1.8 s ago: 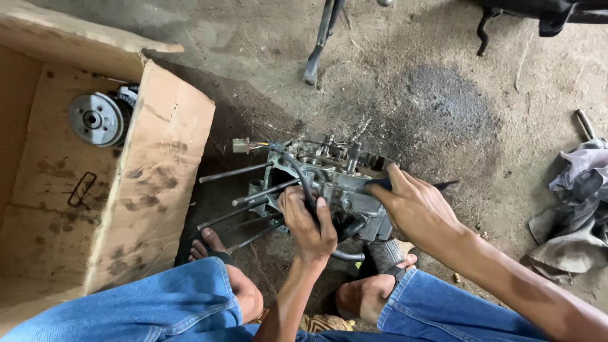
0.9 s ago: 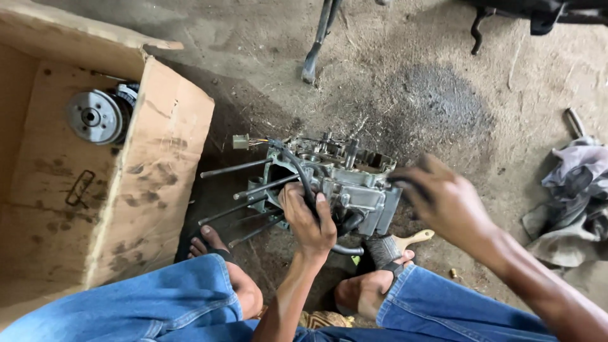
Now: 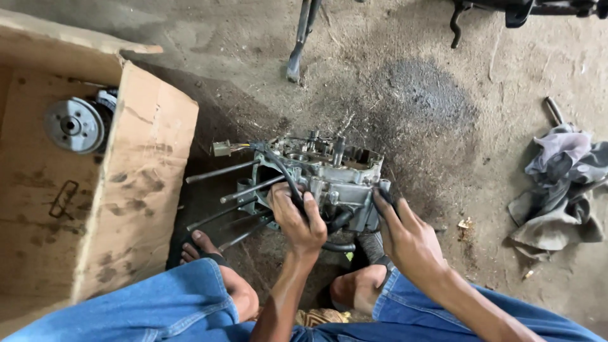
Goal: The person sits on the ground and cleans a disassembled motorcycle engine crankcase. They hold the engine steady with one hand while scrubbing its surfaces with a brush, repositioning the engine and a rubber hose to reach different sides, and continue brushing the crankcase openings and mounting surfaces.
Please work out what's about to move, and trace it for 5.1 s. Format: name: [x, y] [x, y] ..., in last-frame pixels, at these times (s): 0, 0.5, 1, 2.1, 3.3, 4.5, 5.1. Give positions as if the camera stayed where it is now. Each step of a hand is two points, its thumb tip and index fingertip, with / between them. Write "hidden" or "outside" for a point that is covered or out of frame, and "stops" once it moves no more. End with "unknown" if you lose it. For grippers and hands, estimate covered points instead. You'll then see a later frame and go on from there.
dark cleaning cloth: [387, 199] [377, 204] [349, 183] [337, 193] [348, 208] [346, 198] [348, 198]
right hand: [385, 225]/[379, 193] [375, 224]/[360, 199] [347, 197]/[338, 181] [343, 204]/[336, 183] [361, 224]/[336, 210] [358, 205]/[326, 201] [371, 209]/[338, 206]

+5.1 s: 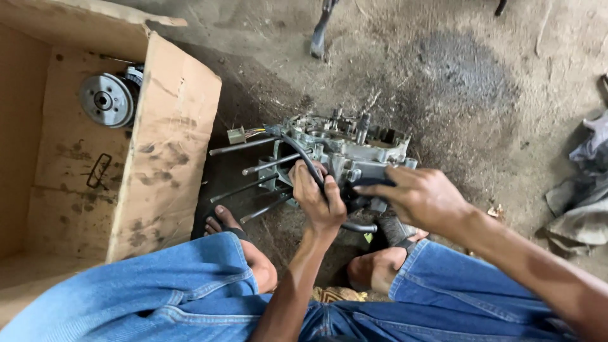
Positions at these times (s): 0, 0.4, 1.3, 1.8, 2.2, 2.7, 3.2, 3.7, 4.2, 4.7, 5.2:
dark cleaning cloth: [371, 183] [368, 181] [382, 183] [377, 171] [367, 177] [379, 168] [397, 144] [371, 190] [375, 170] [368, 181] [369, 182]
right hand: [395, 195]/[361, 191] [382, 198]/[353, 185] [390, 189]/[361, 181] [391, 168]/[364, 169] [373, 197]/[355, 180] [387, 177]/[365, 173] [400, 160]/[389, 146] [384, 210]/[364, 194] [388, 190]/[370, 173] [380, 204]/[358, 183] [379, 198]/[361, 181]

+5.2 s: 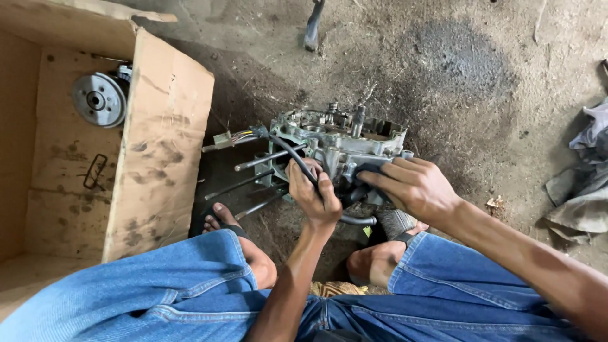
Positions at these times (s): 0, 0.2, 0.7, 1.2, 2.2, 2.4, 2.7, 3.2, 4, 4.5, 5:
dark cleaning cloth: [368, 171] [372, 173] [376, 171] [372, 155] [353, 190] [366, 168] [359, 175] [364, 168] [374, 171] [362, 177] [366, 164]
right hand: [378, 188]/[360, 171] [388, 191]/[365, 170] [390, 186]/[365, 167] [383, 163]/[363, 155] [373, 192]/[348, 181] [389, 187]/[357, 173] [377, 189]/[348, 179] [381, 185]/[350, 166] [387, 191]/[367, 170] [376, 198]/[352, 175] [373, 182]/[355, 164]

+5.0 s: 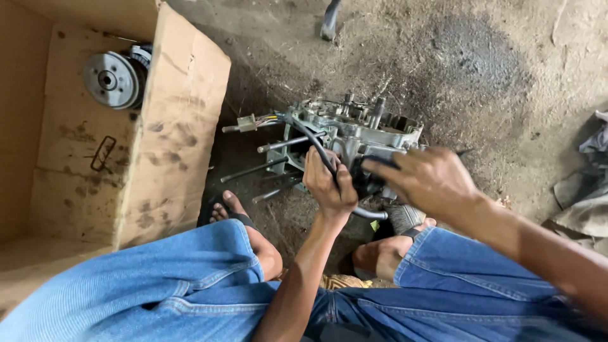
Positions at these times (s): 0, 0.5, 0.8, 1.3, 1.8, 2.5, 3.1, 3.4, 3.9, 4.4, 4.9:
grey motorcycle engine crankcase: [348, 144] [346, 143] [344, 142] [343, 143] [348, 141] [349, 137] [350, 136] [354, 136] [353, 139] [355, 135] [360, 132]
dark cleaning cloth: [378, 163] [379, 163] [383, 160] [383, 156] [383, 165] [399, 134] [406, 142] [413, 152] [412, 149] [405, 142] [410, 143]
left hand: [340, 163]/[335, 168] [340, 162]/[337, 170] [344, 157]/[342, 165] [344, 156]/[343, 162] [346, 155]/[344, 163] [354, 130]/[357, 130] [358, 124]/[356, 131] [361, 141]/[345, 134] [375, 188]/[339, 159] [335, 152]/[342, 129] [337, 165]/[379, 77]
right hand: [385, 182]/[367, 162] [383, 187]/[364, 165] [385, 185]/[368, 160] [387, 165]/[368, 155] [391, 177]/[374, 167] [400, 146]/[387, 128] [409, 138]/[392, 120] [412, 148]/[400, 123] [403, 166]/[406, 118] [400, 165]/[403, 113] [402, 166]/[409, 114]

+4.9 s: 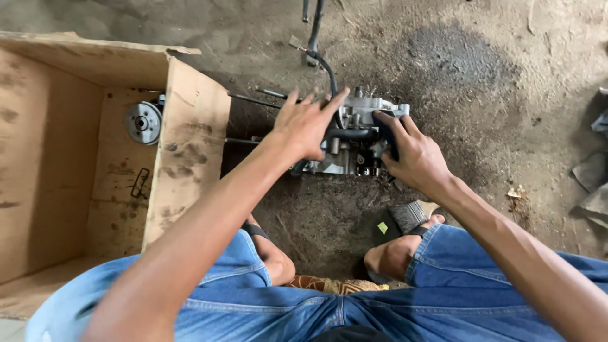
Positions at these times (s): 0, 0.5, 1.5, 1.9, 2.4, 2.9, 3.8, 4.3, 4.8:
grey motorcycle engine crankcase: [342, 133] [350, 141] [350, 139] [347, 154] [349, 154] [356, 155] [356, 142] stops
dark cleaning cloth: [388, 135] [356, 188] [368, 187] [377, 213] [339, 200] [331, 200] [353, 179] [342, 168] [361, 208]
left hand: [327, 165]/[348, 85] [328, 136]/[348, 107] [345, 176]/[336, 139] [326, 169]/[342, 157] [349, 155]/[359, 150] [364, 155]/[368, 154] [354, 143]/[366, 125] [354, 141]/[371, 116] [358, 141]/[371, 113]
right hand: [385, 157]/[380, 110] [355, 190]/[361, 159] [364, 188]/[371, 169] [375, 205]/[386, 188] [335, 200]/[346, 184] [327, 199]/[348, 182] [354, 197]/[366, 165] [338, 175]/[360, 152] [354, 212]/[367, 181]

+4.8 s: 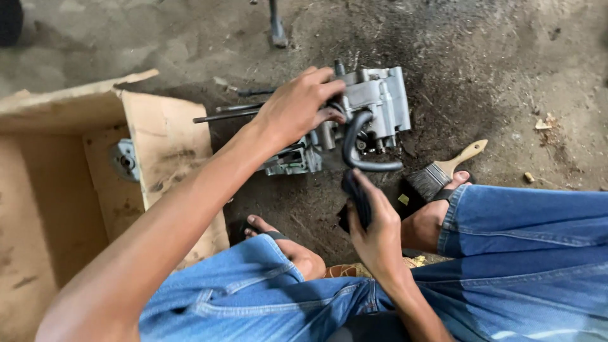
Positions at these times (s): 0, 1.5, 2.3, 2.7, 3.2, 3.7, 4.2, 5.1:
grey motorcycle engine crankcase: [337, 121] [336, 116] [333, 122] [330, 124] [332, 124] [331, 122] [318, 126] [322, 126]
dark cleaning cloth: [355, 198] [328, 160] [324, 187] [338, 181] [336, 177] [337, 181] [331, 178] [324, 184]
left hand: [338, 122]/[344, 87] [329, 120]/[333, 82] [321, 108]/[333, 81] [315, 111]/[331, 82] [313, 108]/[330, 81] [330, 118]/[328, 83] [243, 110]/[219, 96] [241, 104]/[245, 106]
right hand: [349, 203]/[354, 168] [331, 186]/[321, 151] [332, 202]/[322, 170] [357, 194]/[336, 159] [350, 192]/[337, 159] [349, 191]/[345, 159] [339, 194]/[333, 156] [329, 192]/[325, 159]

